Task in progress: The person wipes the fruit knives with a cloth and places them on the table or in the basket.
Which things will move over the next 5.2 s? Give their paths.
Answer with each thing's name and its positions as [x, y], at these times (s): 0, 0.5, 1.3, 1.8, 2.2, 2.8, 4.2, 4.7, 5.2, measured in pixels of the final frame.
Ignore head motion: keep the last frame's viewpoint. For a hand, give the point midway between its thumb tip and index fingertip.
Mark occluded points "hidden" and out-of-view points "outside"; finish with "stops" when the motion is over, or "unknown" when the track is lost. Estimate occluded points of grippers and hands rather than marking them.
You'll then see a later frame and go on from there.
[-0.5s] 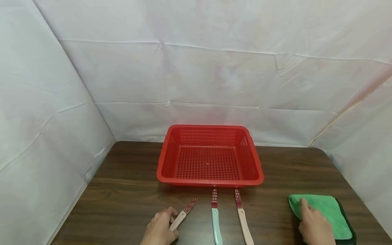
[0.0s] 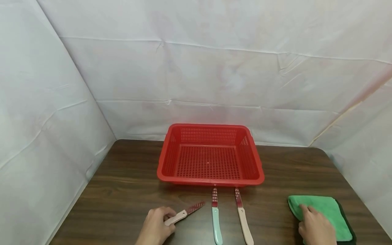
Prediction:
pale pink-handled fruit knife: [181, 215] [184, 213] [187, 207] [187, 204] [190, 204] [199, 207] [202, 205] [202, 202] [205, 203]
green cloth with black trim: [323, 215] [323, 215] [320, 216] [313, 216] [306, 217] [294, 209] [231, 204] [251, 203] [236, 200]
left hand: [173, 225] [173, 223] [175, 216] [172, 213] [171, 212] [177, 214] [181, 214] [179, 210] [183, 212]
right hand: [302, 220] [302, 221] [303, 221] [305, 218] [315, 212] [308, 201] [231, 218] [254, 205] [239, 201]

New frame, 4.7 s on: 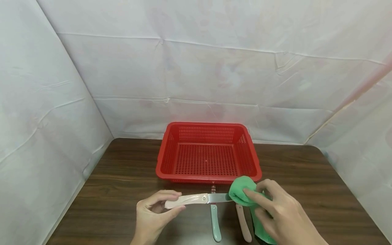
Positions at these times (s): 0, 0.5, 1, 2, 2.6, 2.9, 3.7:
pale pink-handled fruit knife: [201, 198] [203, 199] [201, 200] [200, 186] [202, 185] [201, 183] hidden
green cloth with black trim: [248, 198] [233, 195] [226, 198] [245, 183] [228, 186] [237, 187] hidden
left hand: [178, 207] [182, 209] [181, 208] [180, 194] [183, 191] [181, 189] unknown
right hand: [251, 200] [236, 197] [228, 208] [245, 182] [228, 195] [235, 193] unknown

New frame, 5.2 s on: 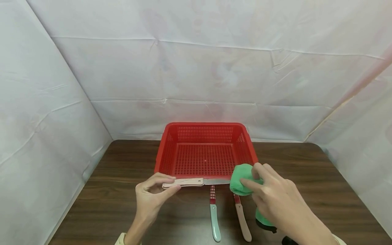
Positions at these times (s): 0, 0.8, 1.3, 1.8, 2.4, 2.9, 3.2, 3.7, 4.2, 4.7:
green cloth with black trim: [246, 184] [249, 186] [249, 183] [226, 184] [223, 182] [239, 183] [247, 180] [224, 183] [227, 186] [250, 185]
left hand: [174, 187] [177, 185] [178, 186] [181, 188] [182, 189] [179, 185] [179, 186] [183, 191] [179, 190] [180, 190]
right hand: [250, 187] [252, 184] [250, 176] [227, 185] [223, 190] [237, 187] [249, 180] [227, 186] [229, 195] [250, 179]

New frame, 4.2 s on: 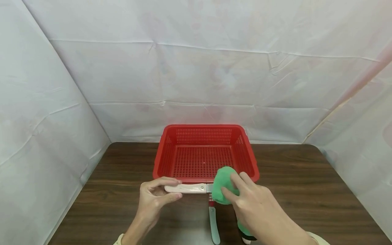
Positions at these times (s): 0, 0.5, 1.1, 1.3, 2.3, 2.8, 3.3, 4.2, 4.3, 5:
pale pink-handled fruit knife: [198, 189] [199, 189] [200, 193] [199, 192] [199, 188] [200, 188] [194, 177] [192, 157] [193, 158] [198, 164]
green cloth with black trim: [226, 188] [249, 187] [224, 190] [228, 192] [231, 183] [224, 187] [244, 184] [259, 190] stops
left hand: [178, 192] [178, 192] [182, 193] [179, 193] [179, 189] [180, 190] [173, 178] [176, 159] [177, 159] [184, 163]
right hand: [228, 197] [249, 180] [222, 196] [226, 199] [231, 183] [225, 196] [244, 186] [262, 182] stops

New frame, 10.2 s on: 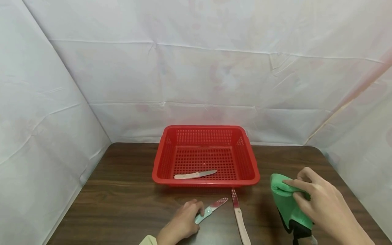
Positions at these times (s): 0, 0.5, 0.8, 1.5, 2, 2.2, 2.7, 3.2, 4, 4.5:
mint-handled fruit knife: [208, 212] [205, 213] [205, 212] [208, 209] [208, 200] [208, 196] [203, 189] [207, 189] [206, 191] [205, 193]
green cloth with black trim: [287, 203] [285, 203] [284, 205] [285, 207] [286, 206] [286, 205] [279, 198] [267, 192] [231, 191] [230, 195]
left hand: [199, 226] [191, 219] [191, 219] [194, 207] [189, 200] [187, 197] [181, 193] [182, 194] [185, 196] [180, 195]
right hand: [295, 189] [291, 189] [291, 191] [292, 192] [292, 192] [292, 191] [284, 185] [273, 181] [233, 191] [227, 198]

